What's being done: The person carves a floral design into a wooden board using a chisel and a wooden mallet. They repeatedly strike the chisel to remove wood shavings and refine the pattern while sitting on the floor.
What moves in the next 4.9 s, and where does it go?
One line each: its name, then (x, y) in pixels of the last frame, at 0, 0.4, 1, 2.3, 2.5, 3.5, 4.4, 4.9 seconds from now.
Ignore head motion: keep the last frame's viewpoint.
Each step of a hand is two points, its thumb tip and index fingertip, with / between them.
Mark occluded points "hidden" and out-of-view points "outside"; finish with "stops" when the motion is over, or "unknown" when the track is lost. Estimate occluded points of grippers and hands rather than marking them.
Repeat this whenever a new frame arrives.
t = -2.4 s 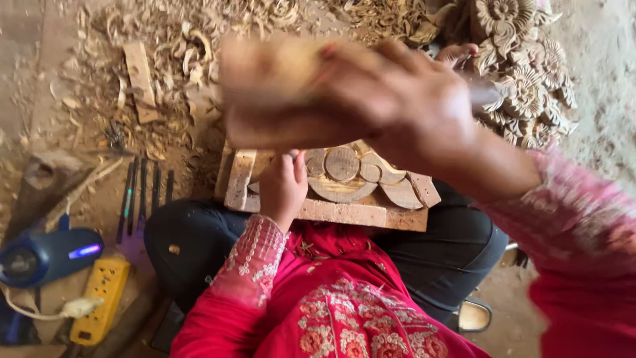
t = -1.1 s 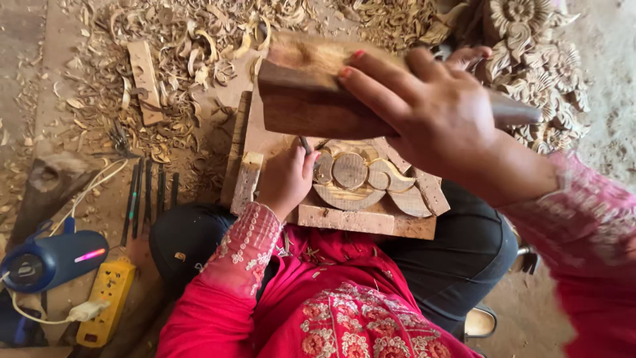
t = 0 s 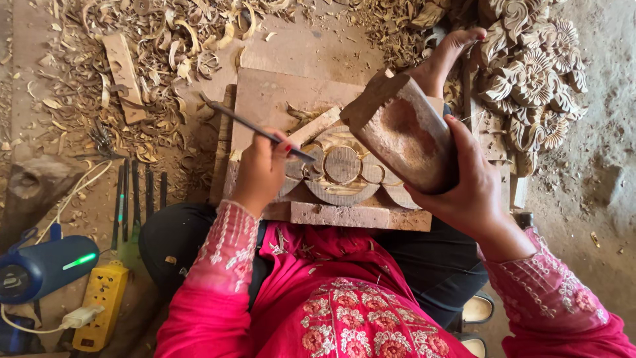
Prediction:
wooden mallet: (405, 134) (399, 137) (364, 74) (320, 107) (289, 100) (386, 155) (373, 133) (315, 123)
metal chisel: (260, 131) (282, 123) (302, 129) hidden hidden (261, 171) (250, 164) (251, 169)
left hand: (289, 142)/(284, 139) (298, 134)/(293, 130) (310, 144)/(307, 140) (293, 169)/(292, 167) (295, 170)/(291, 162) (283, 167)/(277, 164) (298, 172)/(287, 153) (287, 168)/(284, 159)
right hand: (408, 184)/(451, 117) (405, 188)/(448, 123) (391, 112)/(396, 38) (365, 125)/(399, 93) (350, 141)/(309, 135) (405, 204)/(437, 141) (386, 188)/(449, 107) (340, 143)/(304, 118)

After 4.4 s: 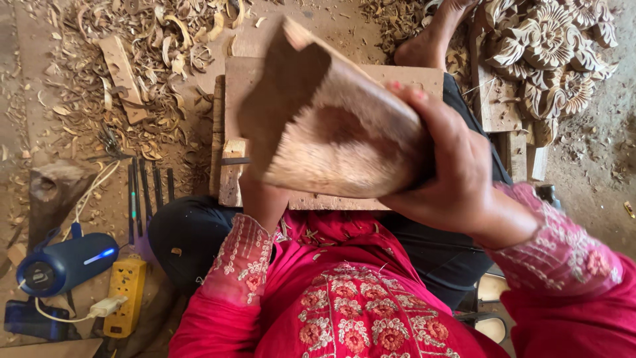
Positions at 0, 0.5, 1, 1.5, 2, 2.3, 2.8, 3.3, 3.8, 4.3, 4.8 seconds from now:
wooden mallet: (338, 124) (277, 119) (207, 103) (375, 123) (379, 125) (347, 93) (311, 79) (388, 130) (436, 157) (452, 158) (477, 157)
metal chisel: (238, 161) (241, 166) (243, 171) (245, 176) (257, 150) (266, 132) (281, 142) (245, 202) (283, 177) (353, 175) (342, 164)
left hand: (289, 165)/(275, 147) (280, 161)/(276, 153) (282, 163)/(274, 150) (275, 170)/(270, 168) (280, 151)/(273, 148) (285, 141)/(278, 136) (288, 141)/(281, 141) (277, 191)/(279, 193) (295, 176)/(289, 173) (372, 179)/(368, 179) (343, 158)/(350, 168)
right hand: (363, 180)/(410, 90) (313, 136)/(255, 118) (301, 140)/(261, 91) (384, 174)/(420, 105) (392, 179)/(431, 111) (368, 158)/(420, 72) (323, 92)/(284, 53) (392, 179)/(430, 113) (430, 200)/(478, 145) (438, 204)/(495, 149) (442, 236)/(506, 157)

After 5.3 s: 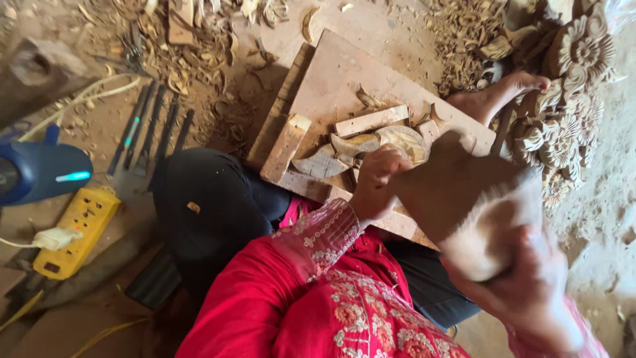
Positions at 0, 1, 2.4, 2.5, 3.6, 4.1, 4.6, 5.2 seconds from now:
wooden mallet: (477, 204) (509, 219) (525, 209) (518, 218) (448, 215) (439, 216) (451, 225) (449, 224)
metal chisel: (408, 187) (415, 194) (391, 189) (399, 197) (350, 137) (320, 118) (383, 140) (363, 201)
left hand: (409, 175)/(401, 181) (444, 211)/(427, 202) (429, 215)/(412, 208) (433, 230)/(415, 215) (357, 147)/(359, 143) (347, 136)/(343, 129) (408, 156)/(404, 151) (388, 195)/(377, 189)
right hand: (454, 260)/(522, 221) (474, 263)/(549, 220) (486, 285)/(572, 211) (481, 276)/(568, 211) (430, 253)/(484, 211) (422, 259)/(470, 225) (428, 257)/(481, 231) (426, 257)/(479, 230)

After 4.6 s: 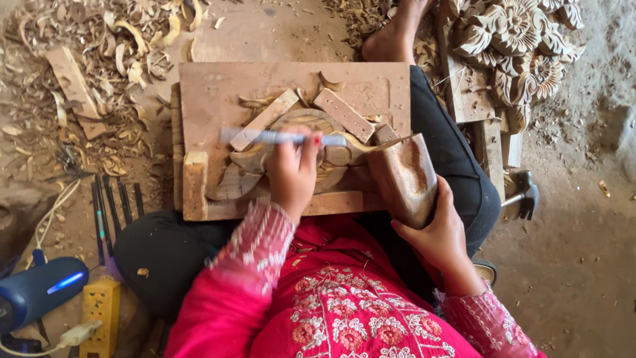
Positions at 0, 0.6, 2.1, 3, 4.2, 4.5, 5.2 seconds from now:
wooden mallet: (405, 181) (402, 181) (441, 133) (414, 128) (429, 164) (435, 148) (394, 96)
metal chisel: (283, 137) (302, 199) (312, 189) hidden (293, 135) (308, 137) (311, 140)
left hand: (316, 140)/(311, 136) (325, 182)/(312, 181) (334, 167)/(324, 168) (351, 129)/(341, 126) (324, 144)/(316, 141) (332, 146)/(325, 145) (335, 150)/(329, 152)
right hand: (395, 222)/(439, 172) (392, 223)/(436, 173) (423, 212)/(503, 123) (434, 154)/(436, 121) (417, 214)/(467, 160) (424, 203)/(482, 143) (422, 101)/(367, 84)

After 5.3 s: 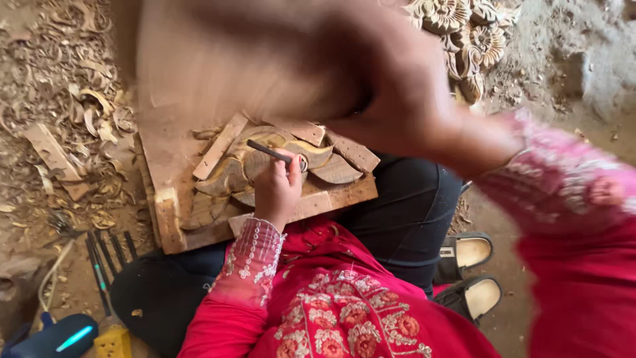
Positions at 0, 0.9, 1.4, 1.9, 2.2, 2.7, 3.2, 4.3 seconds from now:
wooden mallet: (253, 55) (389, 156) (466, 162) (447, 146) (448, 143) (492, 156) (504, 134) (368, 174)
metal chisel: (273, 154) (335, 164) (375, 170) (340, 164) (339, 161) (373, 156) (358, 141) (264, 122)
left hand: (299, 160)/(292, 160) (328, 209)/(323, 207) (398, 170)/(389, 173) (373, 150)/(368, 158) (362, 146)/(362, 151) (403, 158)/(389, 159) (375, 134)/(370, 139) (266, 127)/(275, 129)
right hand: (343, 101)/(273, 101) (394, 207)/(430, 141) (445, 201)/(502, 141) (450, 215)/(501, 123) (447, 211)/(494, 115) (472, 203)/(534, 136) (483, 199)/(547, 122) (370, 220)/(402, 152)

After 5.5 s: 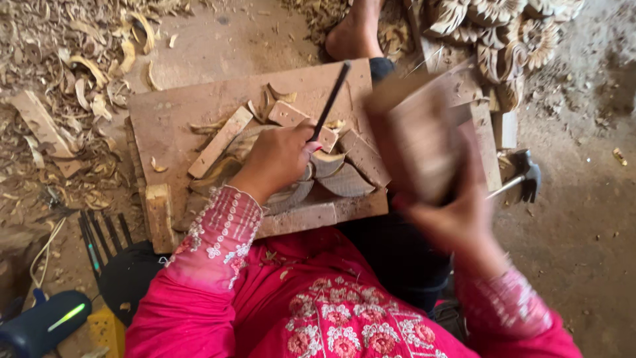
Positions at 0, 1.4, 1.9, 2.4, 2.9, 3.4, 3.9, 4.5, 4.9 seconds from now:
wooden mallet: (419, 134) (482, 129) (458, 137) (495, 111) (326, 134) (423, 128) (417, 119) (321, 101) (398, 155)
metal chisel: (327, 109) (262, 158) (275, 171) (291, 160) (272, 157) (253, 154) (280, 157) (278, 160) (276, 162)
left hand: (318, 144)/(311, 133) (296, 165)/(297, 159) (300, 168)/(297, 161) (305, 160)/(300, 155) (291, 148)/(286, 142) (289, 163)/(287, 159) (303, 163)/(298, 161) (298, 168)/(293, 174) (296, 168)/(293, 161)
right hand: (402, 196)/(462, 124) (443, 193)/(529, 136) (431, 203)/(512, 142) (392, 177)/(435, 131) (378, 173)/(385, 123) (413, 191)/(475, 122) (415, 195)/(494, 115) (378, 145)/(383, 100) (404, 208)/(440, 134)

